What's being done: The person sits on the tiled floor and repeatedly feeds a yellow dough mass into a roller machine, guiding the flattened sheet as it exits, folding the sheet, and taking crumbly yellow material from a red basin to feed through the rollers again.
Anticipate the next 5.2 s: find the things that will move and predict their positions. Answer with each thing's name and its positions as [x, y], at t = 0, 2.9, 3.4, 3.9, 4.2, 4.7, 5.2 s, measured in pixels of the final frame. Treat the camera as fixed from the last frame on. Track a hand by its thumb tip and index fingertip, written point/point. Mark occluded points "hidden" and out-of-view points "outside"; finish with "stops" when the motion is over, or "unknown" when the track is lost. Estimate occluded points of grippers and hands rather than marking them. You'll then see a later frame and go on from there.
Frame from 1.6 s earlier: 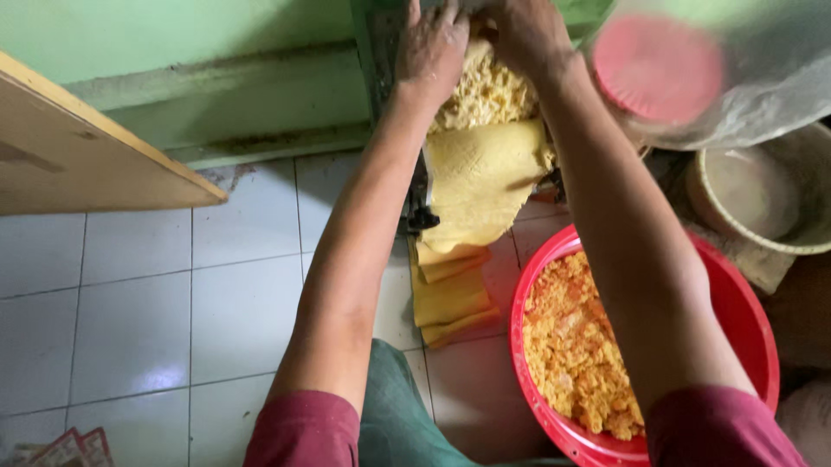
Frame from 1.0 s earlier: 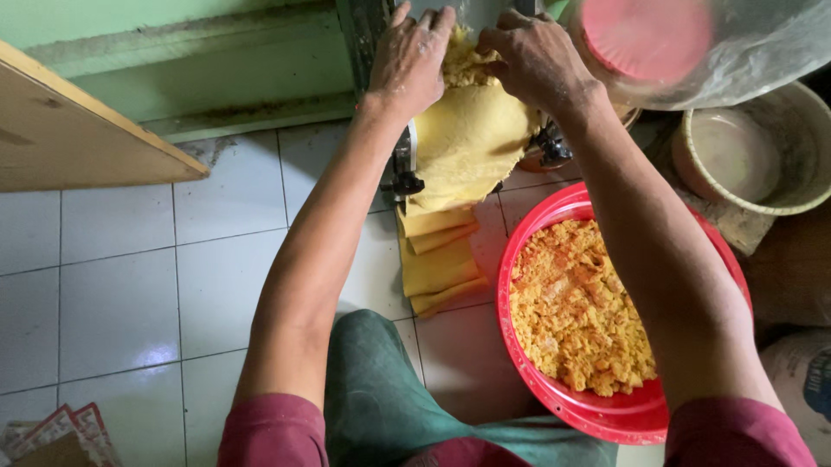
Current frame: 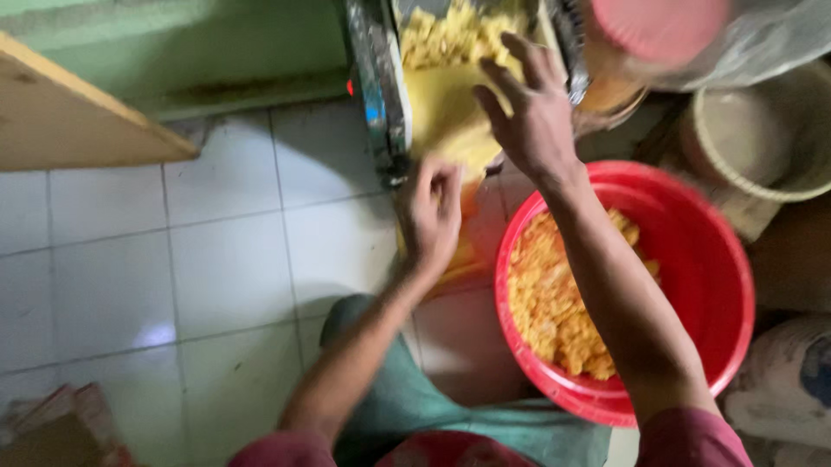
long yellow dough sheet: [452, 130] hidden [446, 166] [444, 186] [444, 186] [444, 186] [450, 200]
small heap of crumbly yellow dough: [454, 36] hidden [468, 30] [471, 44] [471, 44] hidden hidden

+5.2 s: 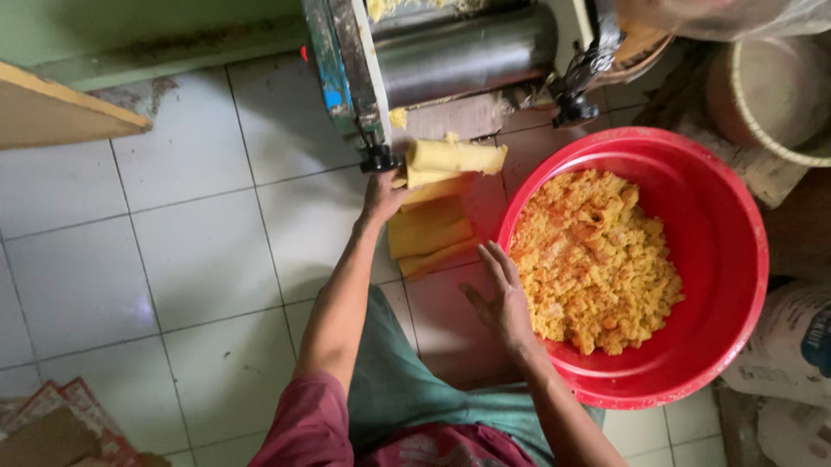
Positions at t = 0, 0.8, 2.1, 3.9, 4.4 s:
long yellow dough sheet: [439, 182] [429, 219] [442, 145] hidden hidden
left hand: [422, 185]/[414, 165] [402, 173]/[399, 158] [428, 30]/[401, 2] unknown
right hand: [465, 287]/[482, 246] [444, 176]/[442, 147] outside [532, 233]/[562, 188] [524, 366]/[548, 355]

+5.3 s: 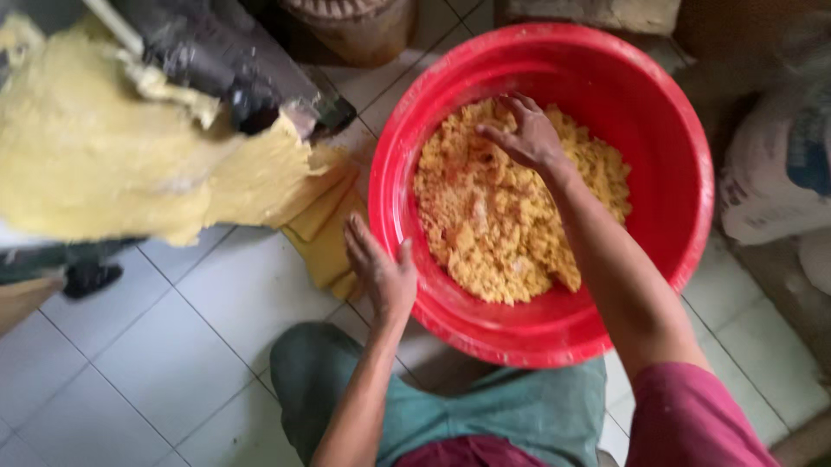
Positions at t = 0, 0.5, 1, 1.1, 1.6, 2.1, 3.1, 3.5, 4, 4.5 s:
large clump of crumbly yellow dough: hidden hidden [488, 267] [483, 270] [480, 270] [476, 274] [520, 265] [515, 253] [495, 243] [475, 268]
left hand: [409, 239]/[364, 213] [395, 244]/[358, 223] [461, 220]/[425, 202] [474, 229]/[438, 212] [482, 232]/[441, 217] [473, 233]/[437, 218] [506, 244]/[497, 245] [497, 218]/[486, 220] [480, 209]/[461, 213] [468, 216]/[433, 221]
right hand: [480, 135]/[502, 102] [418, 236]/[421, 205] [536, 261]/[523, 269] [522, 261]/[521, 271] [513, 262]/[495, 266] [507, 266]/[480, 274] [543, 246]/[513, 243] [541, 219]/[509, 211] [524, 213]/[501, 215] [478, 225]/[499, 220]

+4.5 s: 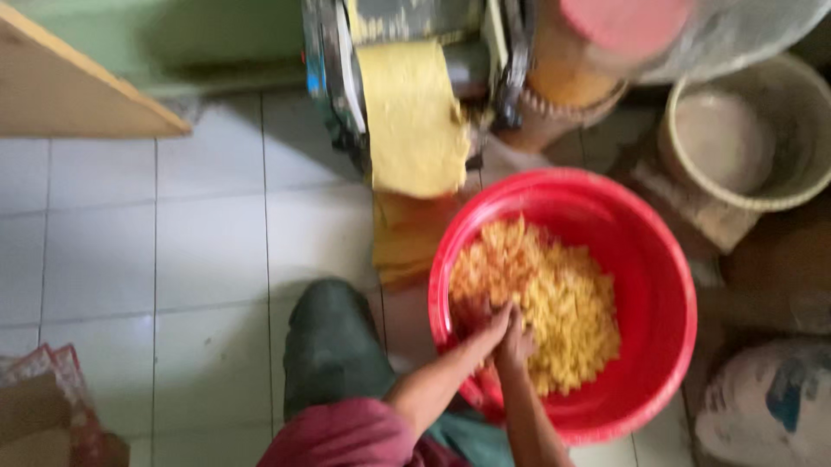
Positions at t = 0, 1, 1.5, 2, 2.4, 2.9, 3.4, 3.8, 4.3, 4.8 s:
long yellow dough sheet: [413, 143] [413, 143] [413, 143] [413, 143] [418, 182] [425, 202] [377, 183] stops
red plastic basin: [562, 305] [562, 305] [562, 305] [562, 305] [582, 298] [619, 305] [603, 311] stops
large clump of crumbly yellow dough: [500, 331] [536, 162] [426, 25] hidden hidden hidden [410, 34] outside outside outside
left hand: [519, 290]/[484, 279] [519, 176]/[495, 166] outside unknown
right hand: [518, 302]/[530, 311] [538, 186]/[543, 166] unknown

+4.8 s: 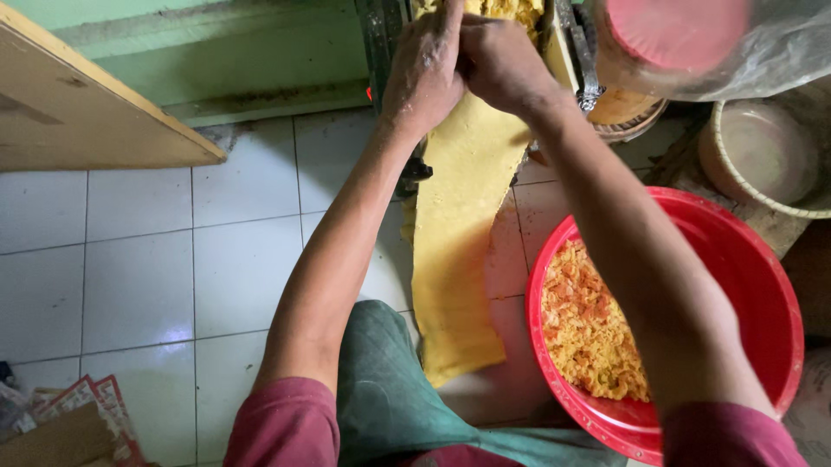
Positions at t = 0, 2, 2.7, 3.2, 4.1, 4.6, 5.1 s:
large clump of crumbly yellow dough: [493, 13] [499, 50] [497, 17] [496, 27] [480, 25] [500, 35] [495, 34]
left hand: [454, 61]/outside [455, 44]/outside [468, 63]/[474, 53] [461, 55]/[468, 39] [466, 60]/[458, 46] [464, 55]/[463, 23] [466, 50]/[465, 20]
right hand: [452, 59]/[442, 46] [453, 22]/[444, 8] [524, 38]/[512, 26] [527, 55]/[507, 54] [492, 55]/[476, 53] unknown

